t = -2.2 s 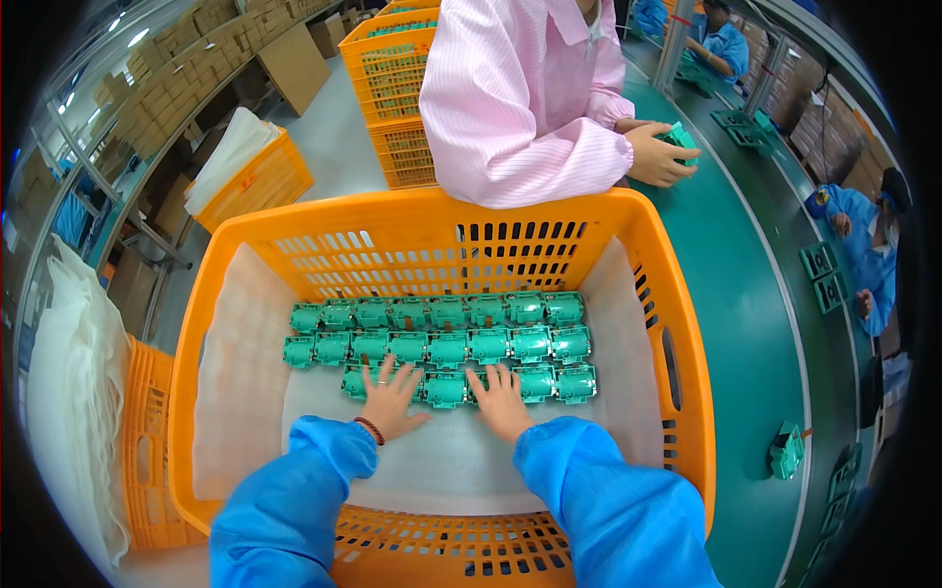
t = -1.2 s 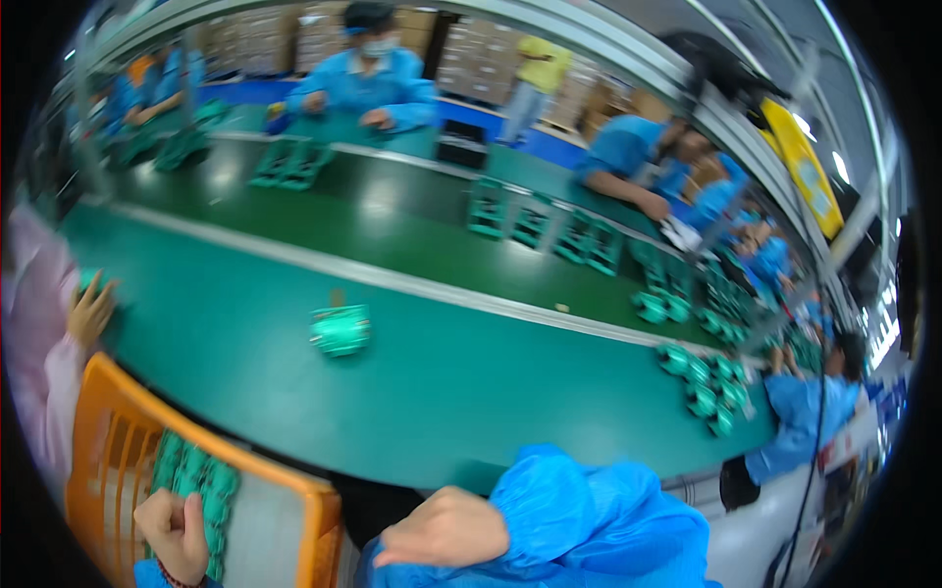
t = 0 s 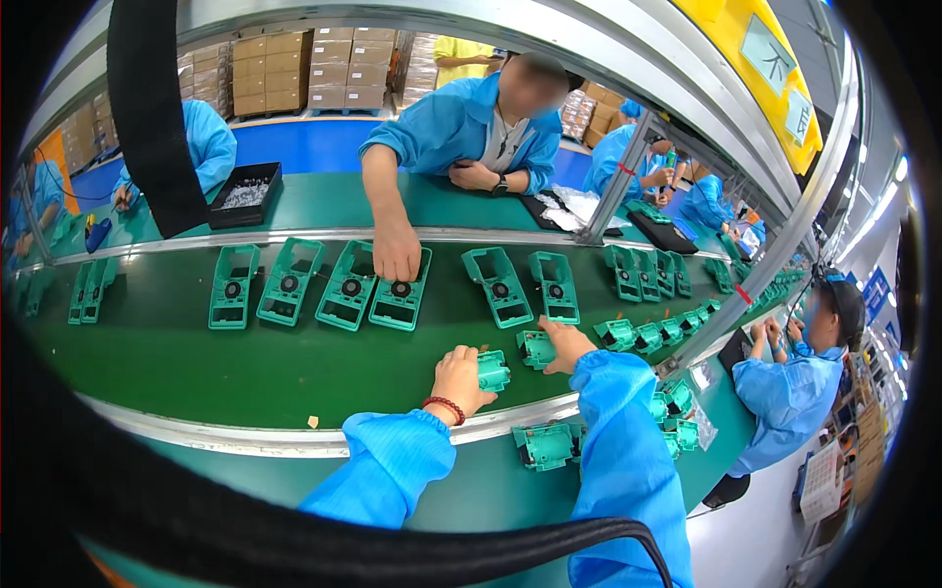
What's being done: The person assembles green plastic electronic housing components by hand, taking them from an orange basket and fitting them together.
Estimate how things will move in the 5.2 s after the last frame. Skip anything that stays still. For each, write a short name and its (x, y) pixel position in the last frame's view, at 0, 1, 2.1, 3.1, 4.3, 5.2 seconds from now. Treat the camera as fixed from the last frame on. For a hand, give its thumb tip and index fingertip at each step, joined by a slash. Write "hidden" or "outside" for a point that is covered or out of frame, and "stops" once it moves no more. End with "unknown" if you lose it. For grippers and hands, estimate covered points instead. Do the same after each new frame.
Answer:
green plastic housing with ribbon cable: (487, 372) outside outside outside outside outside
green plastic housing with ribbon cable: (539, 348) (293, 580) stops
left hand: (493, 397)/(476, 351) outside/(223, 584) outside outside outside outside
right hand: (547, 375)/(542, 321) outside outside outside outside outside

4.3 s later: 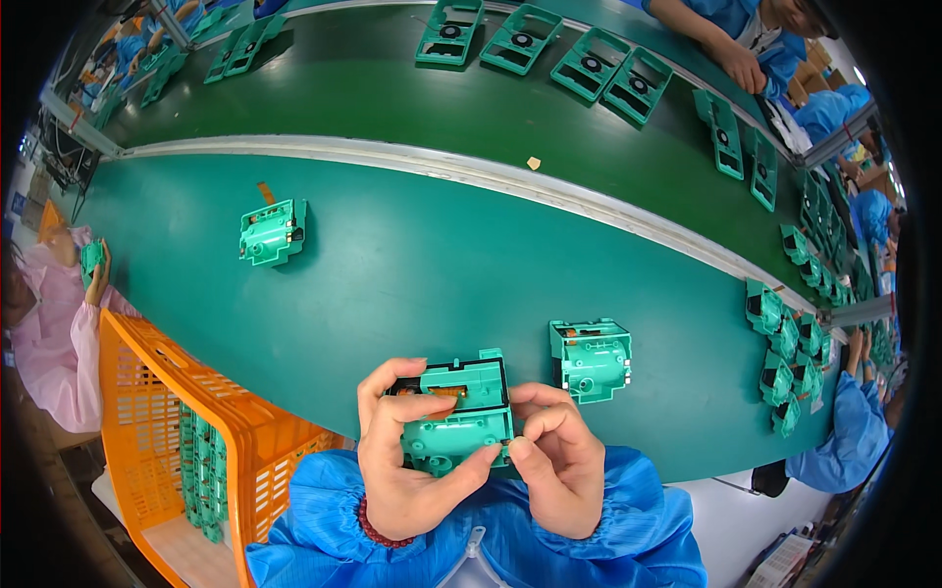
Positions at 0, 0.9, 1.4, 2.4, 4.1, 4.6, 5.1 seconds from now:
green plastic housing with ribbon cable: (450, 413) (463, 414) (479, 426) (491, 428) (438, 382) (460, 353) (469, 341)
green plastic housing with ribbon cable: (592, 359) (592, 359) (592, 359) (592, 359) (592, 359) (592, 359) (694, 371)
left hand: (491, 449)/(447, 405) (497, 451)/(452, 409) (498, 469)/(470, 419) (512, 458)/(470, 406) (459, 435)/(416, 363) (455, 413)/(459, 328) (516, 426)/(527, 339)
right hand: (507, 446)/(516, 443) (514, 454)/(536, 435) (515, 449)/(536, 413) (548, 446)/(548, 397) (678, 406)/(719, 342) (642, 410)/(673, 335) (609, 404)/(638, 337)

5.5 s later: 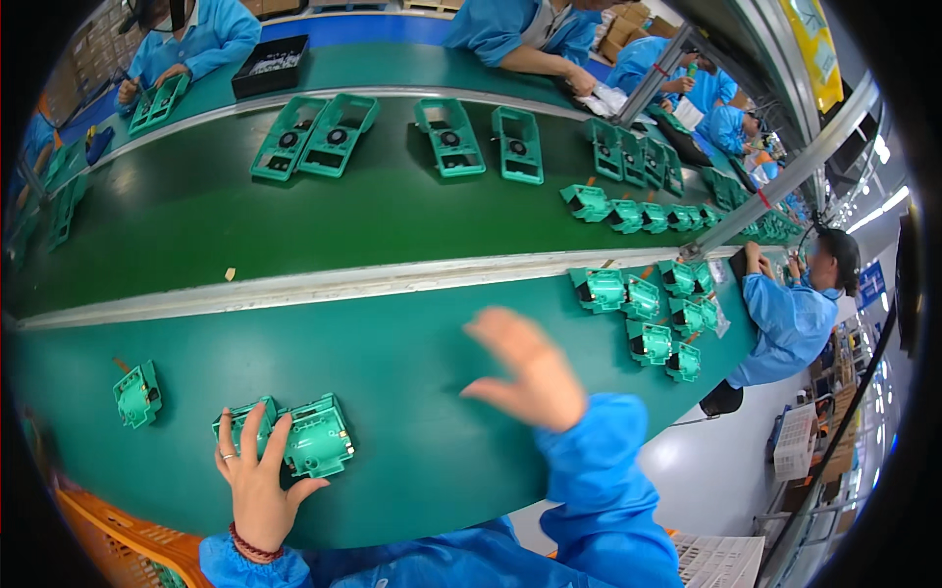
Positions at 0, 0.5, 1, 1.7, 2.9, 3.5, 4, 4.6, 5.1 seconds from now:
green plastic housing with ribbon cable: (247, 429) (211, 414) (243, 419) (265, 420) stops
green plastic housing with ribbon cable: (599, 290) (529, 320) (378, 413) (378, 413) (419, 480) (442, 485) (458, 482) (482, 484) (506, 495)
left hand: (322, 488)/(283, 424) (270, 471)/(239, 403) (309, 480)/(278, 409) (403, 478)/(380, 406) (442, 532)/(462, 502) (462, 535)/(495, 508) (464, 528)/(503, 508) (486, 534)/(517, 504) (498, 537)/(526, 513)
right hand: (481, 389)/(482, 323) (535, 357)/(531, 297) (430, 430)/(425, 354) (473, 350)/(468, 345) (484, 492)/(491, 496) (501, 497)/(506, 495) (514, 488)/(517, 491) (526, 495)/(535, 492) (543, 497)/(539, 479)

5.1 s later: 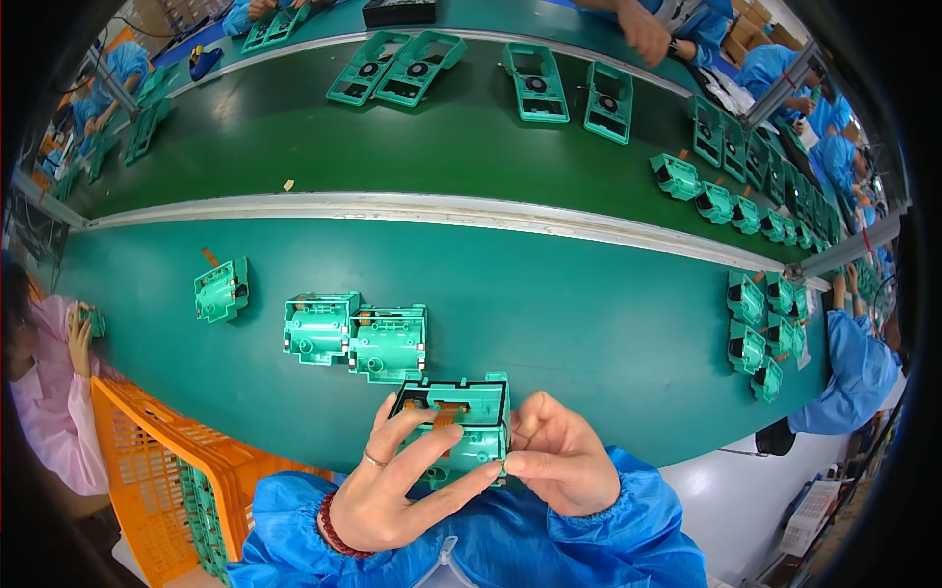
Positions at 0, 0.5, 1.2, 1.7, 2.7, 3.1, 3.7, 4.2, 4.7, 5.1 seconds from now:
green plastic housing with ribbon cable: (321, 328) (321, 328) (321, 328) (321, 328) (321, 328) (321, 328) (321, 328) (381, 328) (421, 269) (310, 423)
green plastic housing with ribbon cable: (389, 343) (389, 343) (389, 343) (389, 343) (389, 343) (389, 343) (389, 343) (444, 332) (486, 272) (267, 209)
green plastic housing with ribbon cable: (452, 428) (482, 431) (495, 340) (523, 345) (523, 345) (523, 345) (523, 345) (520, 350) (481, 312) (194, 278)
green plastic housing with ribbon cable: (676, 176) (676, 176) (676, 176) (676, 176) (619, 252) (587, 399) (580, 408) (585, 346) (379, 419) (272, 441)
left hand: (460, 485)/(492, 469) (472, 485)/(511, 465) (438, 400)/(432, 322) (470, 391)/(468, 316) (533, 425)/(513, 332) (562, 466)/(537, 352) (574, 468)/(559, 382) (390, 389)/(397, 308) (414, 287)/(409, 278) (138, 328)/(132, 305)
right hand: (514, 458)/(517, 436) (520, 408)/(491, 400) (514, 382)/(528, 321) (689, 245)/(702, 195) (633, 292)/(651, 212) (618, 430)/(644, 330) (595, 450)/(618, 360) (586, 387)/(595, 302) (523, 339)/(527, 277) (222, 288)/(184, 228)

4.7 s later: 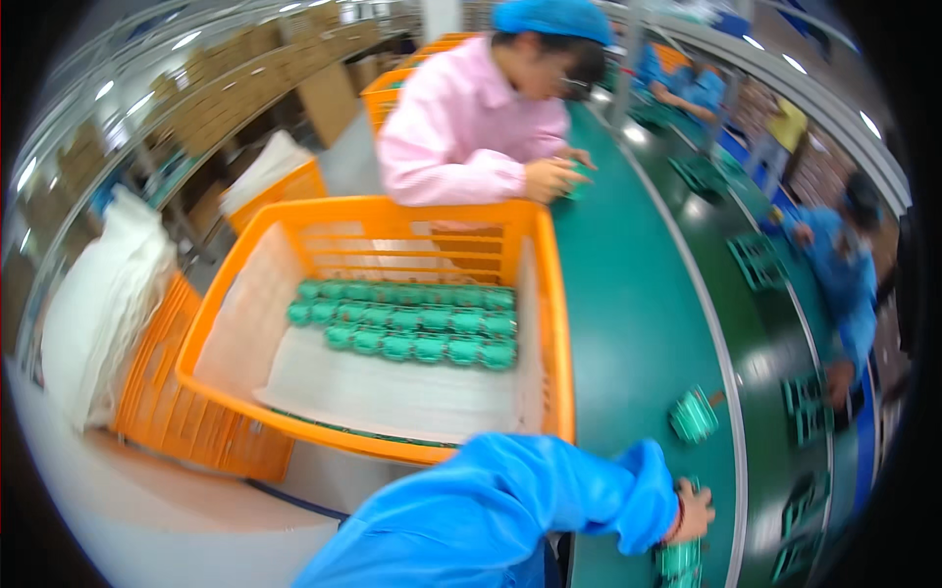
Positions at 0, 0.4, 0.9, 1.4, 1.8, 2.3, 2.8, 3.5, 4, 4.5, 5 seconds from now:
green plastic housing with ribbon cable: (693, 416) (693, 416) (693, 416) (693, 416) (693, 416) (693, 416) (663, 323) (303, 322) (312, 326) hidden hidden
green plastic housing with ribbon cable: (680, 517) (524, 454) (364, 352) (397, 367) (393, 359) hidden hidden (399, 366) (399, 366) hidden hidden
green plastic housing with ribbon cable: (679, 559) (741, 427) (398, 356) (432, 372) (427, 366) hidden hidden (434, 372) (434, 372) hidden hidden
green plastic housing with ribbon cable: (680, 582) (761, 458) (434, 350) (462, 361) (458, 352) hidden hidden (456, 355) (456, 355) hidden hidden
green plastic housing with ribbon cable: (604, 557) (542, 459) (473, 345) (495, 358) (492, 352) hidden hidden (489, 353) (489, 353) hidden hidden
left hand: (688, 534)/(690, 525) (705, 379)/(709, 354) (375, 364)/(386, 334) (406, 380)/(415, 354) (398, 365)/(407, 335) (617, 372)/(659, 335) (626, 348)/(672, 304) (300, 331)/(311, 315) (313, 337)/(323, 315) (460, 250)/(460, 240) (658, 436)/(681, 428)
right hand: outside (749, 474)/(783, 434) (454, 371)/(455, 337) (476, 382)/(477, 354) (482, 359)/(479, 346) (607, 506)/(629, 470) (667, 570)/(693, 550) (621, 478)/(632, 457) (609, 472)/(620, 452) (673, 506)/(695, 488) (733, 585)/(778, 563)

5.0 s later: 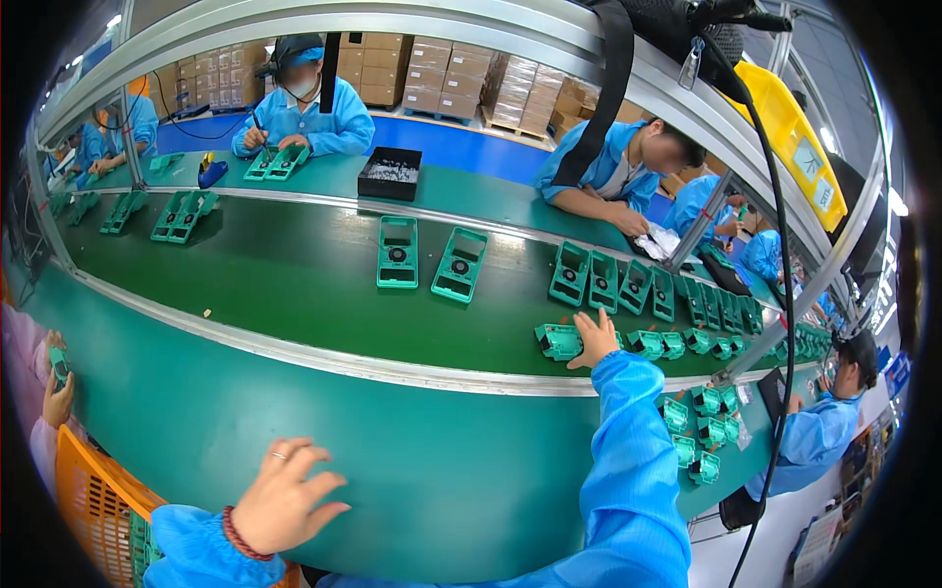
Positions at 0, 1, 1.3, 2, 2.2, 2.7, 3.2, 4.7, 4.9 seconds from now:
green plastic housing with ribbon cable: (559, 341) (451, 497) (459, 502) (462, 507) (439, 527) (352, 483) (394, 471) stops
green plastic housing with ribbon cable: (596, 345) (596, 345) (596, 345) (596, 345) (596, 345) (596, 345) (565, 363) (509, 499) (438, 471)
left hand: (337, 507)/(335, 486) (447, 543)/(420, 484) (452, 548)/(426, 489) (466, 546)/(438, 499) (416, 554)/(427, 503) (354, 521)/(336, 462) (409, 529)/(389, 469) (493, 541)/(483, 478) (425, 507)/(426, 457)
right hand: (572, 369)/(576, 317) (498, 497)/(458, 469) (501, 498)/(460, 475) (495, 533)/(477, 512) (504, 539)/(499, 491) (599, 410)/(608, 371) (565, 394)/(574, 351) (607, 493)/(595, 484) (672, 457)/(689, 426)

